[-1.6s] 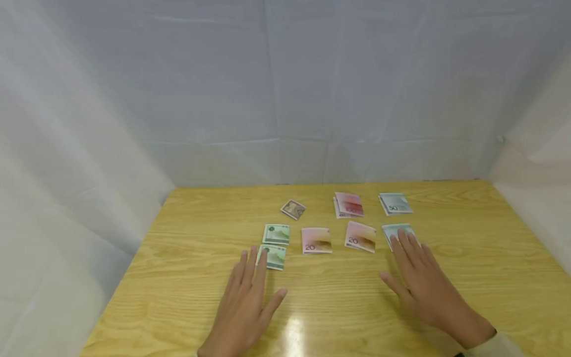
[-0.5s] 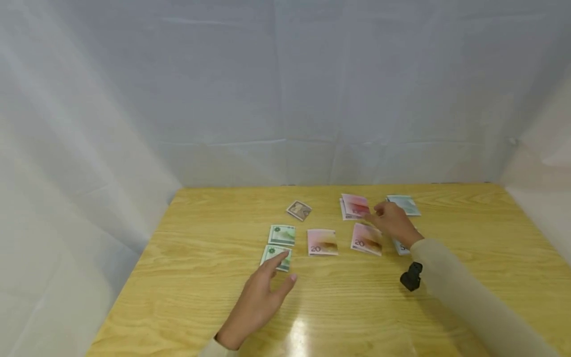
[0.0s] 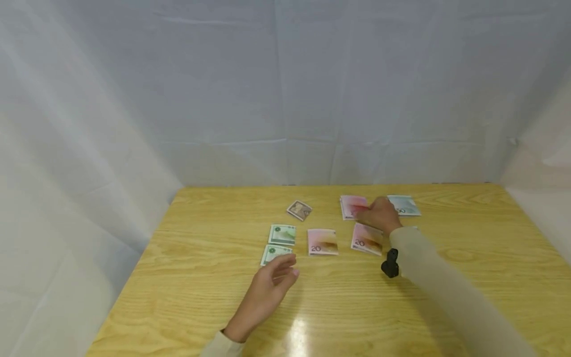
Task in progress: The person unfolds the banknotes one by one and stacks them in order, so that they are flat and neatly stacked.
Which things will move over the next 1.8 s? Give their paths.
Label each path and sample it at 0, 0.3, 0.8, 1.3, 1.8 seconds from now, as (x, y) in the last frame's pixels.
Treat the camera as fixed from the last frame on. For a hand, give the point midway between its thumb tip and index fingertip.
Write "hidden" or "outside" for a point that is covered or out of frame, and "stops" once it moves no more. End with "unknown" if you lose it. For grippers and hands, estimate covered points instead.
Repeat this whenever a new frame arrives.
right hand: (355, 215) (351, 215) (349, 215) (351, 215) (355, 204)

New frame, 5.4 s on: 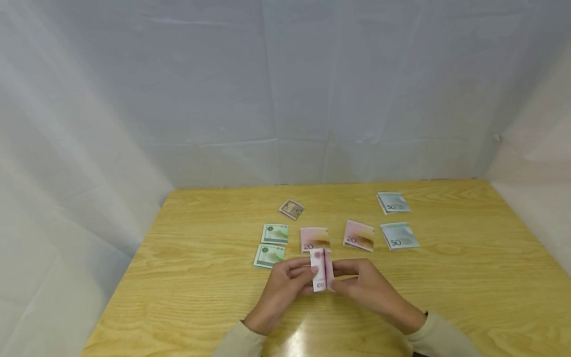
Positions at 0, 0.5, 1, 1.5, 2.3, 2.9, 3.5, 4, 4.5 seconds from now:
pink 100 banknote: (322, 270) (328, 270) (332, 273) (333, 278) (331, 282) (329, 288) stops
left hand: (310, 262) (299, 263) (293, 267) (294, 274) (292, 281) (288, 277) stops
right hand: (318, 270) (335, 266) (353, 273) (349, 278) (352, 280) (366, 264) (400, 243) stops

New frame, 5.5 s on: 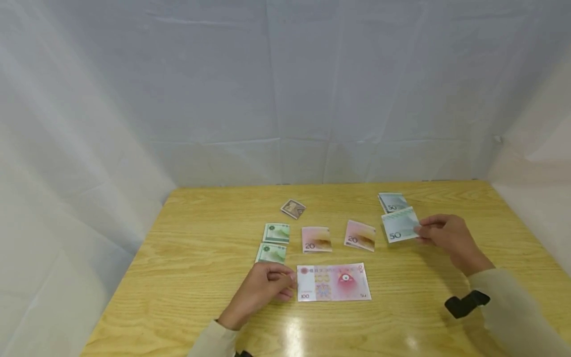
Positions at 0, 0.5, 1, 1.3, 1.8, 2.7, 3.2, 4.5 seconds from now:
teal 50 banknote: (401, 224) (365, 241) (334, 261) (327, 263) (324, 262) (322, 260) (326, 263) (332, 273)
left hand: (287, 274) (299, 269) (311, 263) (309, 261) (310, 254) (315, 255) (310, 256) (293, 269)
right hand: (404, 225) (370, 242) (341, 258) (334, 262) (322, 264) (310, 264) (324, 262) (347, 272)

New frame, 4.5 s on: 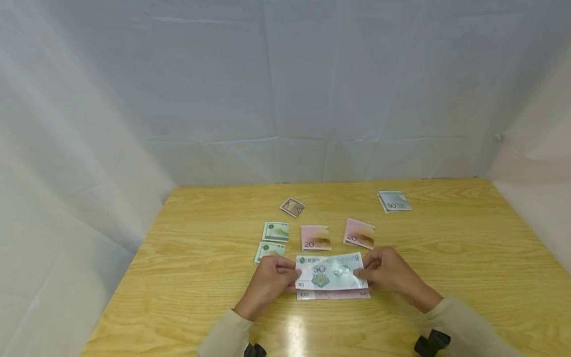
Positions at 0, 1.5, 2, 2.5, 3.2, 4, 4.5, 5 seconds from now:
teal 50 banknote: (394, 201) (394, 201) (394, 201) (394, 201) (392, 202) (379, 203) (383, 202) (361, 223)
left hand: (292, 268) (292, 279) (288, 267) (289, 262) (293, 265) stops
right hand: (346, 270) (350, 276) (363, 250) (388, 220) (389, 209) (384, 204) (386, 203) (367, 222)

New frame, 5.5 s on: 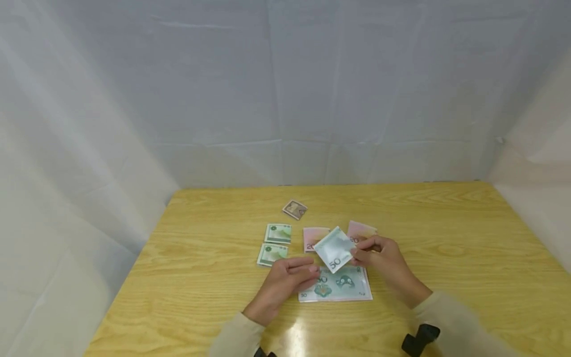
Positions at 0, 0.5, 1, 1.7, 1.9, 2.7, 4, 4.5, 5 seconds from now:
teal 50 banknote: (335, 249) (323, 256) (324, 263) (323, 262) (323, 260) (332, 266) (335, 279) stops
left hand: (306, 261) (306, 256) (310, 256) (315, 255) (315, 255) (301, 259) (295, 274) stops
right hand: (344, 247) (333, 256) (320, 262) (311, 266) (313, 265) (336, 259) (350, 277) (352, 278) (354, 271)

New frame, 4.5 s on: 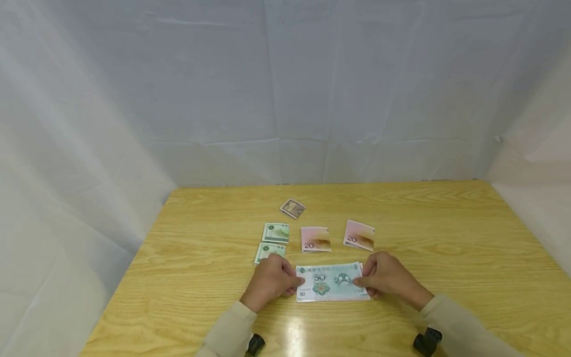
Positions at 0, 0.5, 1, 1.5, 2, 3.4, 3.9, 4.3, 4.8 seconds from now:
pink and brown 20 banknote: (360, 235) (360, 235) (360, 235) (359, 236) (356, 239) (345, 249) (325, 266) (321, 263) (322, 259)
left hand: (292, 278) (292, 277) (294, 277) (294, 274) (296, 275) (298, 265) (305, 263) (304, 257) (309, 252)
right hand: (349, 277) (351, 270) (364, 240) (361, 232) (357, 234) (349, 235) (330, 251) (324, 251) (316, 255)

